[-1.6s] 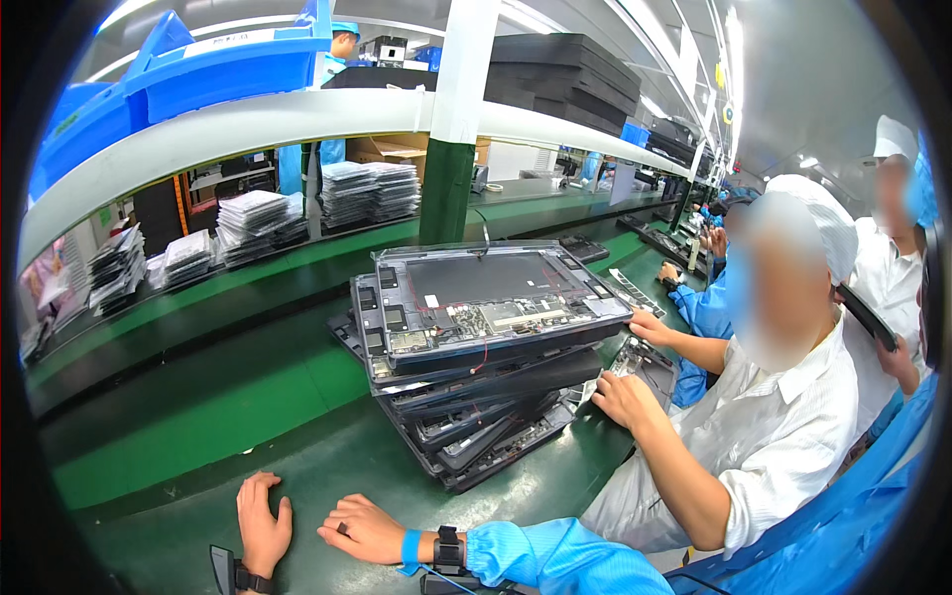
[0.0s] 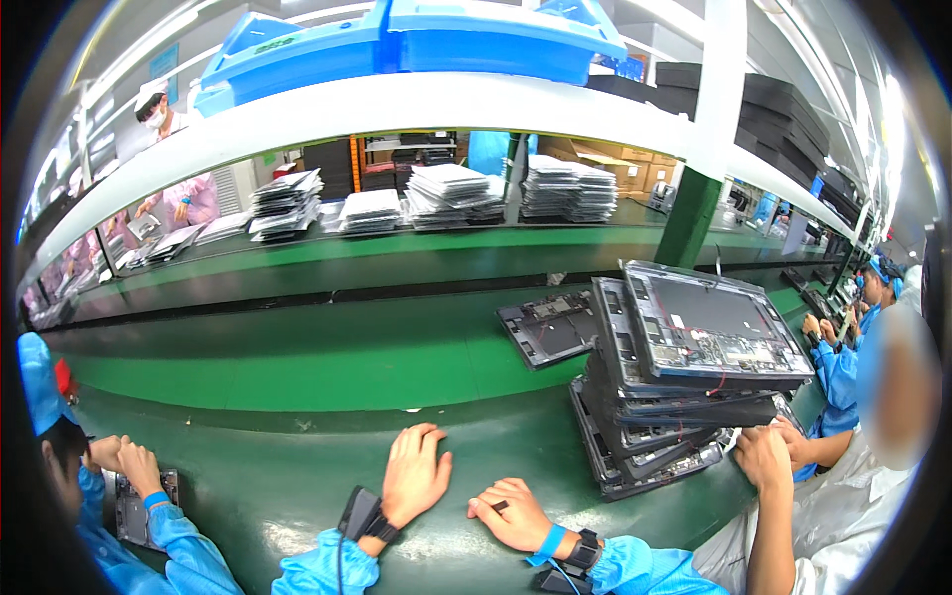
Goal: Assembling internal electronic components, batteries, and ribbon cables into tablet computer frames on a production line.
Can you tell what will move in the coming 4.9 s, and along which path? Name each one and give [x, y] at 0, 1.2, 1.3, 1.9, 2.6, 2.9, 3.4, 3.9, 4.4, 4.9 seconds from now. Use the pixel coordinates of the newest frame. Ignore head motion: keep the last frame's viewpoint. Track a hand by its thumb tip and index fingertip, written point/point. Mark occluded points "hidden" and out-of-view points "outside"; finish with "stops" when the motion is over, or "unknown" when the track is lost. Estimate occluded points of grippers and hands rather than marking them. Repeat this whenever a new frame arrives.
open tablet frame with circuit board: [556, 327] [521, 339] [514, 339] [429, 521] [447, 525] stops
black plastic pry stick: [498, 506] hidden hidden [543, 507] [523, 540] [472, 555] [466, 556] [474, 549] [469, 555] [468, 555]
left hand: [446, 457]/[440, 434] [487, 327]/[473, 343] [482, 332]/[471, 348] [478, 574]/[473, 555] [411, 560]/[405, 549] [416, 556]/[411, 550] [419, 560]/[414, 550] [412, 558]/[417, 541] [408, 571]/[409, 561] [390, 578]/[397, 565]
right hand: [469, 505]/[472, 516] [521, 528]/[505, 537] [522, 525]/[507, 536] [517, 515]/[545, 502] [483, 533]/[474, 520] [440, 559]/[437, 548] [441, 559]/[434, 551] [450, 551]/[449, 546] stops

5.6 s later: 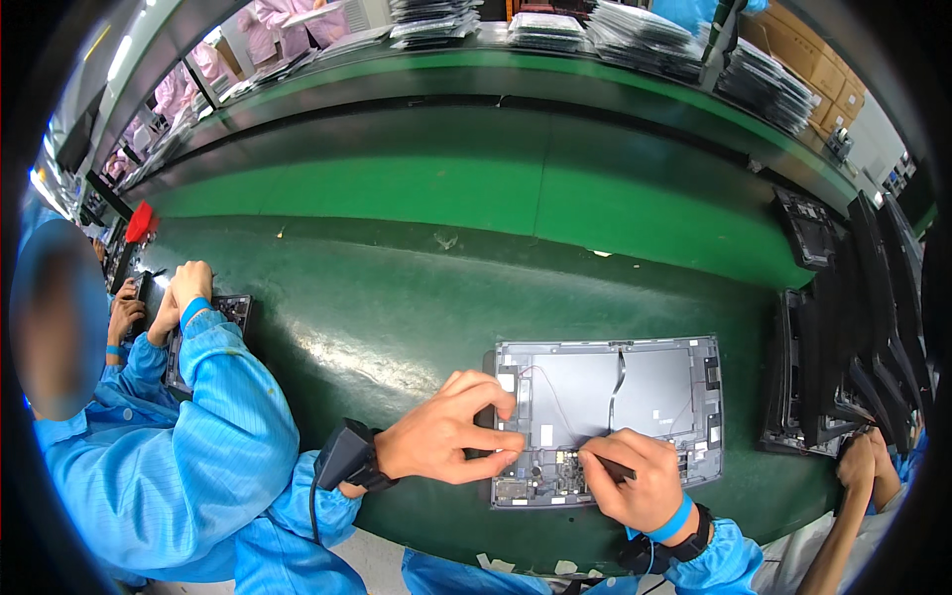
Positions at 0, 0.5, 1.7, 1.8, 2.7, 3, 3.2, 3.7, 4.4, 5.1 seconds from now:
black plastic pry stick: [613, 467] [587, 399] [571, 376] [571, 375] [564, 380] [567, 380] [568, 380] [579, 375] [595, 383] [577, 394]
left hand: [506, 457]/[516, 447] [502, 416]/[515, 380] [495, 409]/[514, 382] [496, 408]/[514, 382] [494, 407]/[514, 389] [502, 391]/[516, 377] [501, 389]/[516, 378] [502, 389]/[519, 377] [517, 411]/[532, 382] [513, 403]/[524, 388]
right hand: [584, 458]/[588, 452] [553, 401]/[553, 393] [543, 381]/[543, 374] [543, 381]/[543, 374] [534, 383]/[537, 378] [539, 384]/[539, 377] [538, 385]/[540, 377] [549, 381]/[554, 378] [561, 379]/[564, 378] [549, 390]/[556, 387]

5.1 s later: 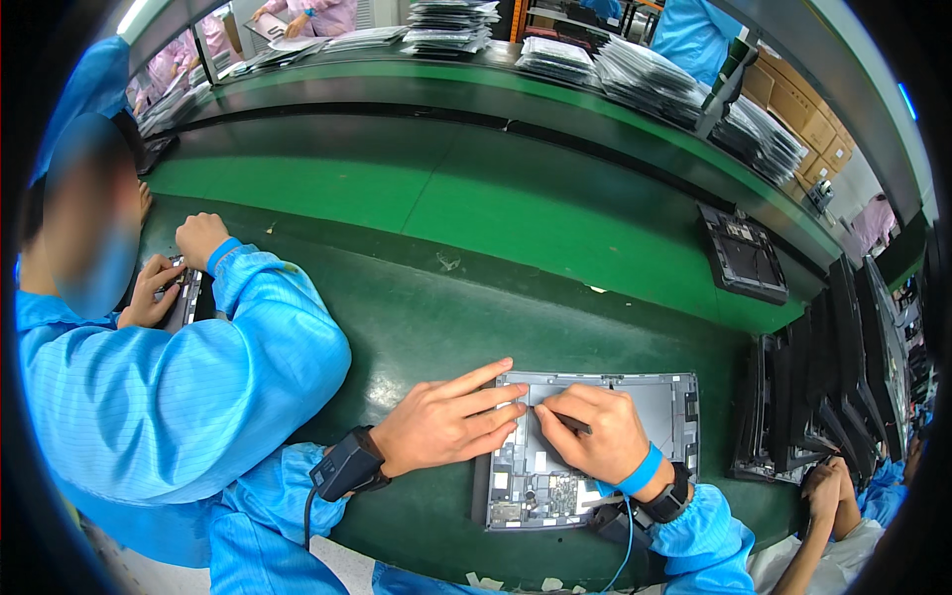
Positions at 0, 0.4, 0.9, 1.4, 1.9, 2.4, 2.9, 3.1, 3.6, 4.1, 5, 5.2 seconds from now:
black plastic pry stick: [568, 421] [563, 431] [556, 444] [552, 479] [577, 446] [602, 419] [568, 405] [572, 407] [565, 462] [568, 471] [568, 479] [571, 480]
left hand: [503, 426]/[516, 413] [503, 424]/[513, 411] [502, 422]/[516, 408] [503, 422]/[515, 411] [510, 447]/[529, 425] [510, 462]/[536, 436] [500, 436]/[510, 408] [499, 434]/[511, 405] [494, 430]/[508, 405] [511, 469]/[532, 437] [511, 471]/[527, 454] [507, 475]/[529, 454]

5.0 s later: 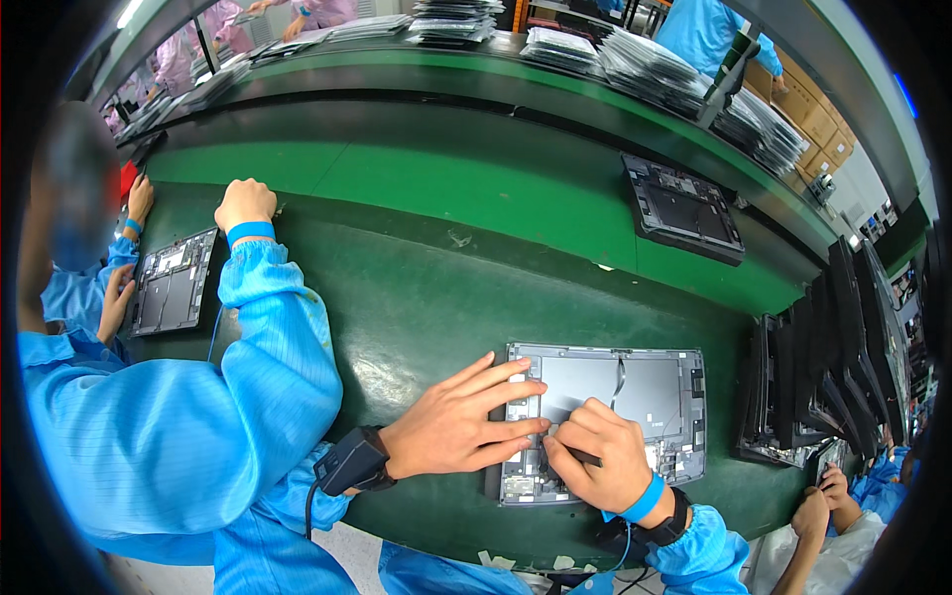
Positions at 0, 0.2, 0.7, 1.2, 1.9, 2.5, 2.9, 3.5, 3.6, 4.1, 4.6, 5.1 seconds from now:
open tablet frame with circuit board: [604, 424] [604, 424] [604, 424] [604, 424] [604, 424] [604, 424] [595, 415] [902, 322] [897, 336] [894, 328] stops
open tablet frame with circuit board: [683, 208] [683, 208] [683, 208] [683, 208] [683, 208] [683, 208] [683, 208] [683, 208] [683, 208] [683, 208] [611, 166] [602, 327]
black plastic pry stick: [580, 454] [583, 454] [587, 446] [584, 463] [617, 456] [680, 452] [720, 469] [792, 594] [788, 590] [763, 477] [742, 401] [719, 344]
left hand: [523, 446]/[539, 429] [520, 451]/[541, 429] [519, 445]/[545, 426] [519, 450]/[546, 424] [512, 469]/[541, 451] [514, 460]/[532, 407] [494, 414]/[473, 342] [863, 260]/[845, 215] [868, 273]/[851, 231] [541, 140]/[502, 129] [533, 175]/[508, 170] [496, 413]/[470, 374]
right hand: [550, 446]/[560, 449] [550, 446]/[561, 452] [554, 437]/[563, 442] [552, 455]/[566, 460] [585, 450]/[595, 455] [641, 429]/[636, 428] [712, 435]/[694, 399] [820, 568]/[809, 526] [814, 563]/[803, 526] [750, 440]/[723, 424] [667, 193]/[660, 195] [715, 309]/[677, 291]

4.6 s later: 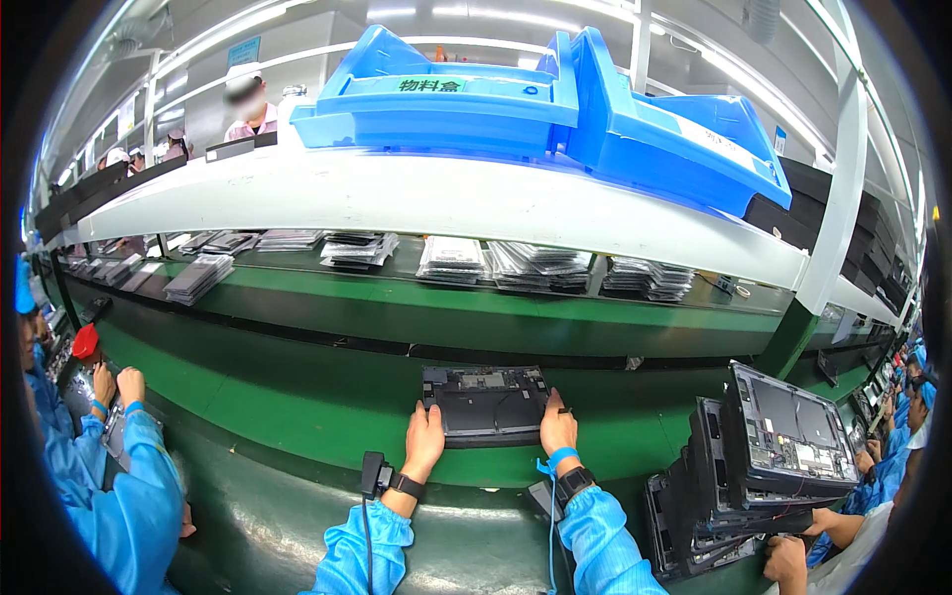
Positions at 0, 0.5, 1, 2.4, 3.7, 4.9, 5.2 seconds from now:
open tablet frame with circuit board: [485, 403] [468, 541] outside outside stops
black plastic pry stick: [630, 556] [609, 514] outside outside outside outside outside
left hand: [433, 406]/[415, 398] outside/[403, 572] outside outside outside outside outside
right hand: [553, 393]/[552, 390] [595, 492]/[564, 483] [657, 581]/[625, 569] [632, 592]/[619, 594] outside outside outside

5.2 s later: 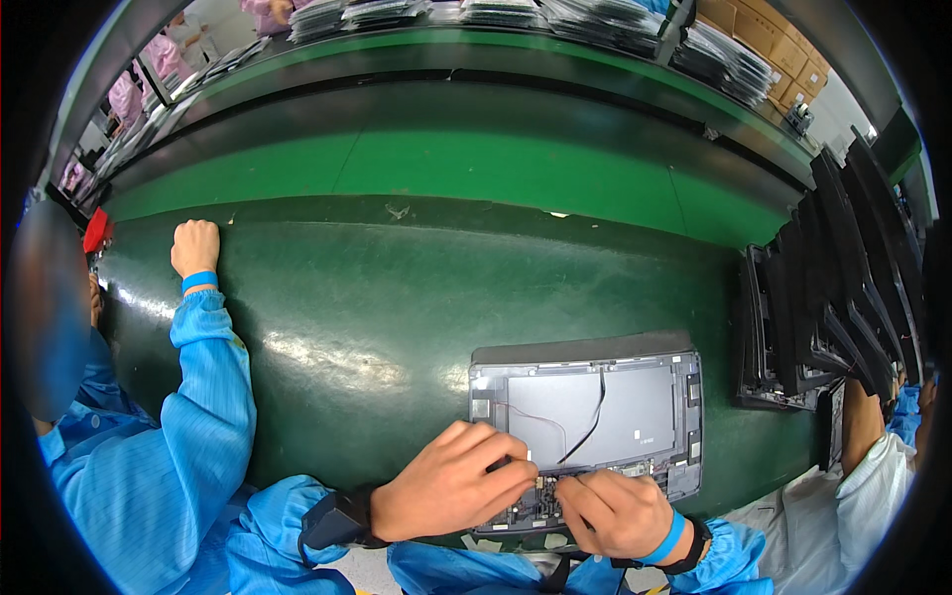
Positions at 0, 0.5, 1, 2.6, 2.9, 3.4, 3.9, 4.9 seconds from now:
black plastic pry stick: [583, 519] [594, 486] [598, 480] [555, 393] [549, 400] [564, 410] [553, 439] [567, 507]
left hand: [518, 491]/[529, 478] [499, 492]/[526, 472] [467, 495]/[488, 482] [477, 418]/[496, 409] [473, 418]/[492, 409] [474, 416]/[490, 408] [483, 423]/[488, 407] [482, 422]/[489, 408]
right hand: [565, 501]/[563, 488] [565, 483]/[568, 475] [569, 481]/[567, 475] [521, 405]/[516, 393] [521, 407]/[518, 399] [532, 410]/[535, 404] [522, 426]/[546, 432] [534, 477]/[548, 486]

